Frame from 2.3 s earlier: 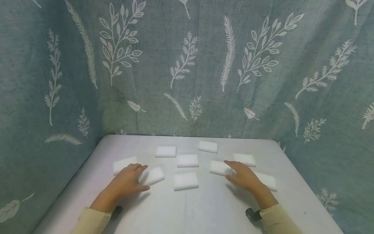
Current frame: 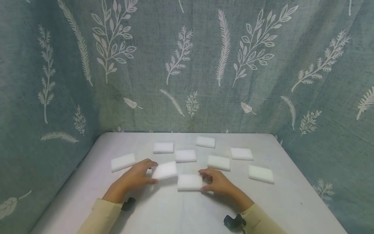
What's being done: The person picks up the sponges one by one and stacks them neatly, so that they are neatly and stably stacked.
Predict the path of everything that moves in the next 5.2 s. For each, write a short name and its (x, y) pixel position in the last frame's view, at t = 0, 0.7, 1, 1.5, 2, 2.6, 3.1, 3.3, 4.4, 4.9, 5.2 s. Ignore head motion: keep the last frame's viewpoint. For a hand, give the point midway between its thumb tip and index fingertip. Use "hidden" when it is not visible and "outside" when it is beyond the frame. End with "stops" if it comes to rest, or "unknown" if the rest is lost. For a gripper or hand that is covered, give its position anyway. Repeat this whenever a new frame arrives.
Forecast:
white rectangular sponge: (190, 182) (189, 185) (188, 188) stops
white rectangular sponge: (165, 171) (179, 174) (184, 178) (188, 179) stops
left hand: (153, 173) (168, 175) (172, 178) (176, 179) (177, 180) (175, 179) (174, 180) (174, 180) (139, 161) (130, 160) (126, 161)

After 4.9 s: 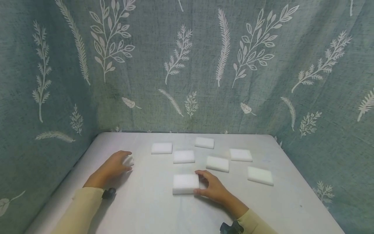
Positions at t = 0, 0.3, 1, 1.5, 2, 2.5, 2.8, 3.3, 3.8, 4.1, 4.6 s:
white rectangular sponge: (124, 161) (123, 161) (123, 161) (130, 161) (138, 166) (144, 166) (148, 167) (157, 168) (163, 169) (167, 170) (174, 171)
left hand: (128, 160) (124, 162) (119, 163) (127, 161) (134, 165) (140, 166) (144, 166) (152, 168) (159, 170) (163, 172) (169, 173)

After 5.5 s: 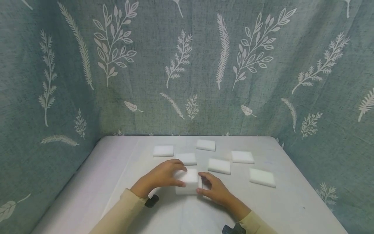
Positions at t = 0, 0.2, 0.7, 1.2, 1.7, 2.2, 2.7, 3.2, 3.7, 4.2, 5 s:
left hand: (181, 178) (183, 178) (186, 180) (186, 181) (186, 182) (184, 178) (178, 170) (175, 158) (178, 157) (178, 158) (176, 160)

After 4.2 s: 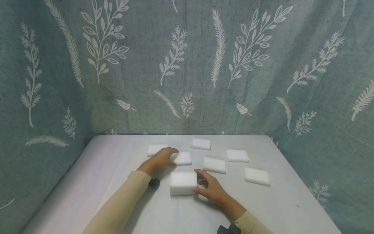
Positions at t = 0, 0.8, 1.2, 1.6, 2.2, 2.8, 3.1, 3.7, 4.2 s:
white rectangular sponge: (181, 159) (179, 159) (179, 160) (180, 165) (180, 173) (183, 175) stops
left hand: (173, 158) (171, 160) (171, 162) (172, 166) (172, 174) (175, 176) stops

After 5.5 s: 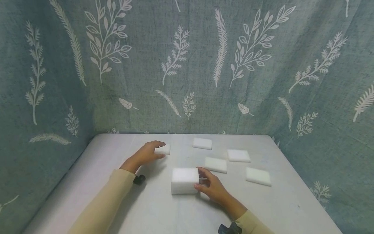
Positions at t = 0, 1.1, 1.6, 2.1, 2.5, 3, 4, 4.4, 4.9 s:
white rectangular sponge: (161, 150) (160, 149) (161, 149) (160, 152) (161, 154) (163, 154) (171, 158) (172, 160) (175, 162)
left hand: (161, 150) (155, 149) (154, 150) (153, 151) (155, 155) (157, 155) (165, 160) (167, 162) (169, 163)

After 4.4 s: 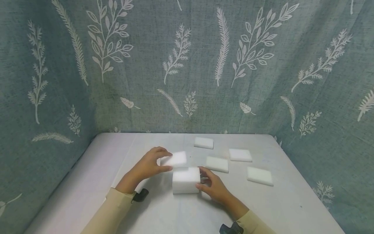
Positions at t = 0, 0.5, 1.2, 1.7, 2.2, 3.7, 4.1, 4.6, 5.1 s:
white rectangular sponge: (174, 159) (176, 162) (181, 165) (185, 168) (186, 170) stops
left hand: (168, 161) (170, 163) (174, 167) (178, 169) (179, 172) (180, 173) (180, 172) (177, 170) (173, 169)
right hand: (191, 175) (192, 175) (192, 175) (191, 175) (191, 175) (193, 173) (193, 173) (197, 170) (205, 169)

